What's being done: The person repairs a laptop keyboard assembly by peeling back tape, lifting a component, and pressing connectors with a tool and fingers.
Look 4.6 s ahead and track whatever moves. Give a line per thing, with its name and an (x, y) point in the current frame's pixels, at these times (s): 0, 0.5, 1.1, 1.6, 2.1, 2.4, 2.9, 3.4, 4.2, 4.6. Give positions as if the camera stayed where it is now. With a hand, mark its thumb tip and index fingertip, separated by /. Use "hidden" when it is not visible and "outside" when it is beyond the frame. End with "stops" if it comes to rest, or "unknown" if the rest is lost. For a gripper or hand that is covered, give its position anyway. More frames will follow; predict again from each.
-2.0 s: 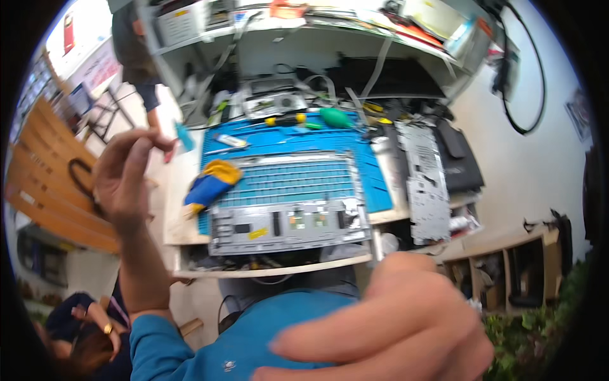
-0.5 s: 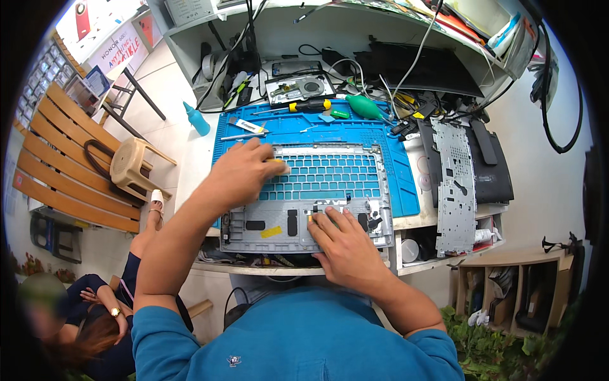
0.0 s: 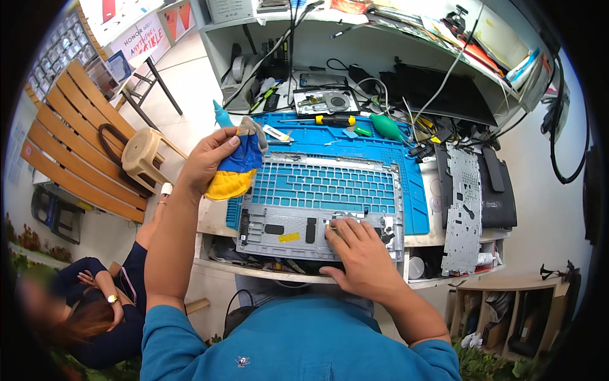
blue and yellow cloth: (238, 164) (224, 186) (172, 189) (205, 178) (221, 190) (223, 190) (219, 195) (198, 205) (208, 201) hidden
light blue squeeze bottle: (223, 116) (223, 116) (228, 114) (252, 137) (252, 140) (257, 139) (257, 140) (216, 121) stops
left hand: (240, 142)/(250, 136) (230, 152)/(240, 147) (167, 160)/(178, 161) (209, 159)/(216, 150) (228, 165)/(232, 159) (228, 166)/(232, 159) (225, 169)/(231, 163) (200, 176)/(206, 176) (232, 176)/(228, 173) (252, 180)/(248, 178)
right hand: (327, 266)/(329, 229) (260, 146)/(268, 151) (221, 133)/(230, 115) (272, 141)/(266, 128) (274, 136)/(270, 133) (278, 136)/(274, 131) (273, 146)/(264, 129) (214, 137)/(223, 114) (278, 221)/(286, 177) (280, 257)/(284, 207)

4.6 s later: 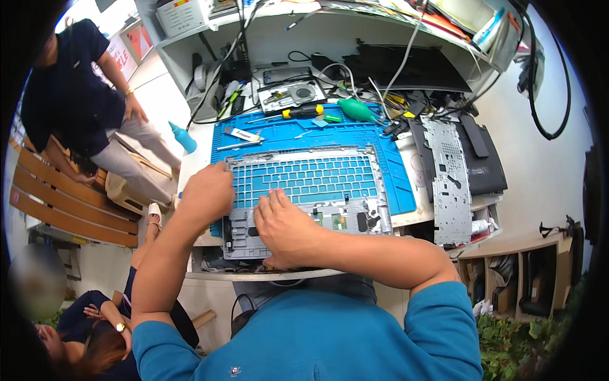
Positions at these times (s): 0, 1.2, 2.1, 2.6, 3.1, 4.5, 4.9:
blue and yellow cloth: hidden (232, 192) (276, 183) (295, 179) (217, 179) (299, 186) (302, 189)
left hand: (229, 186)/(225, 185) (261, 162)/(256, 156) (314, 159)/(311, 156) (332, 156)/(333, 153) (254, 156)/(258, 150) (286, 190)/(297, 186) (286, 195)/(297, 192)
right hand: (269, 258)/(264, 207) (301, 255)/(292, 207) unknown

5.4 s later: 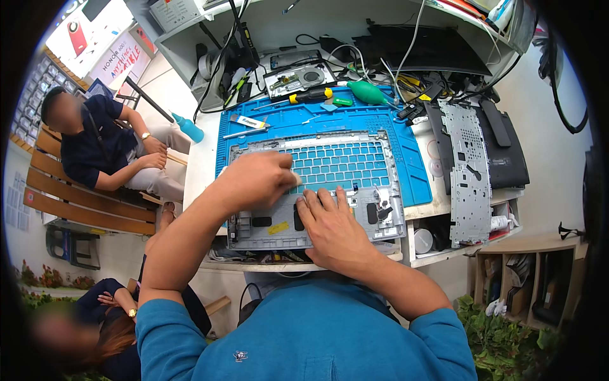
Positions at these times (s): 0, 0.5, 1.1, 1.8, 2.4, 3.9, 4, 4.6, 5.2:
blue and yellow cloth: (296, 179) (299, 180) (231, 200) (274, 172) (226, 203) (211, 189) (212, 191) (214, 185) (201, 191)
left hand: (288, 187)/(295, 183) (289, 192)/(295, 187) (271, 171)/(274, 167) (268, 180)/(272, 176) (258, 169)/(261, 162) (241, 158)/(242, 153) (242, 159)/(244, 155) (244, 151)/(245, 149) (228, 161)/(232, 159)

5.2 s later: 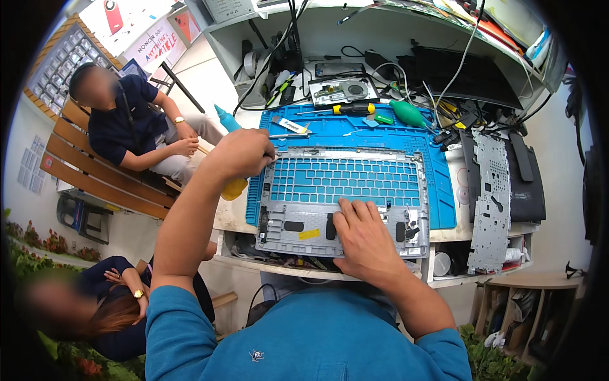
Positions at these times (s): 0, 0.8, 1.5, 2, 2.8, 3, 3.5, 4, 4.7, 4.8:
blue and yellow cloth: (234, 186) (230, 179) (224, 177) (233, 185) (234, 183) (239, 194) (241, 191) (241, 190) (243, 210) (237, 204)
left hand: (266, 160)/(270, 159) (262, 151)/(264, 150) (251, 147)/(252, 145) (262, 157)/(266, 154) (256, 149)/(255, 145) (263, 163)/(261, 159) (267, 156)/(269, 153) (268, 157)/(269, 154) (271, 181)/(267, 178) (264, 170)/(261, 168)

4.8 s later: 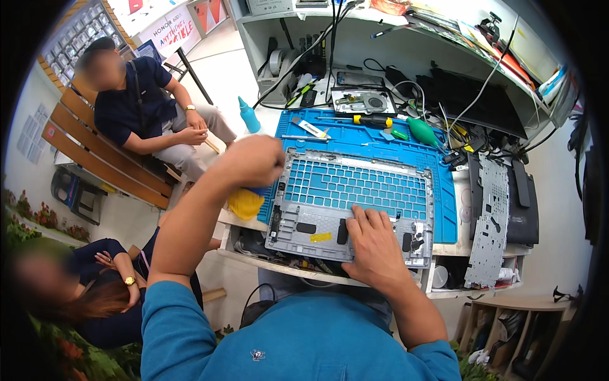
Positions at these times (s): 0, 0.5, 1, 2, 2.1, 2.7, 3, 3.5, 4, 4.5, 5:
blue and yellow cloth: (246, 199) (248, 201) (245, 211) (245, 210) (244, 204) (251, 225) (238, 203) (253, 187) stops
left hand: (279, 168)/(275, 166) (283, 179)/(283, 176) (284, 188)/(284, 186) (277, 187)/(280, 184) (276, 177)/(279, 175) (283, 198)/(283, 197) (264, 175)/(268, 171) (257, 157)/(266, 155) (257, 158)/(266, 157) (254, 155)/(263, 153) (253, 155)/(262, 153)
right hand: (347, 260)/(351, 227) (347, 260)/(352, 227) (347, 260)/(351, 227) (348, 260)/(351, 228) (348, 260)/(352, 227) (348, 262)/(350, 222) (339, 245)/(351, 219) (295, 195)/(292, 193) (292, 196)/(291, 194) (290, 193)/(290, 186) (293, 188)/(292, 187)

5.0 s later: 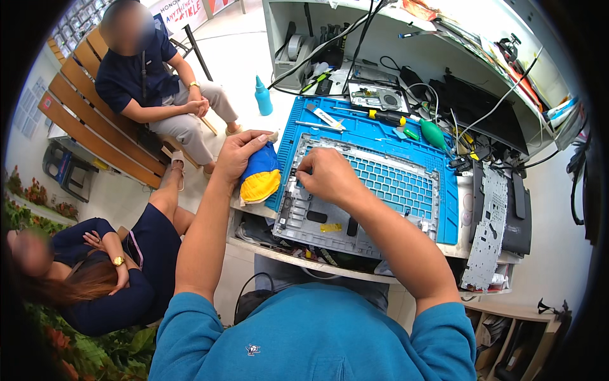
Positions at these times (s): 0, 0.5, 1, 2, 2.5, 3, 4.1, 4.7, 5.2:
blue and yellow cloth: (261, 170) (262, 171) (260, 167) (244, 176) (259, 184) (267, 190) (274, 183) (280, 164) (283, 168)
left hand: (264, 137)/(273, 136) (267, 138)/(275, 136) (262, 134)/(271, 131) (245, 138)/(257, 137) (293, 169)/(296, 165) (299, 177)/(299, 174) (310, 166)/(309, 162) (314, 146)/(313, 142) (313, 150)/(311, 147)
right hand: (303, 175)/(302, 174) (299, 180)/(302, 182) (311, 168)/(312, 168) (314, 203)/(310, 178) (321, 252)/(319, 223) (322, 248)/(318, 222) (324, 250)/(321, 216) stops

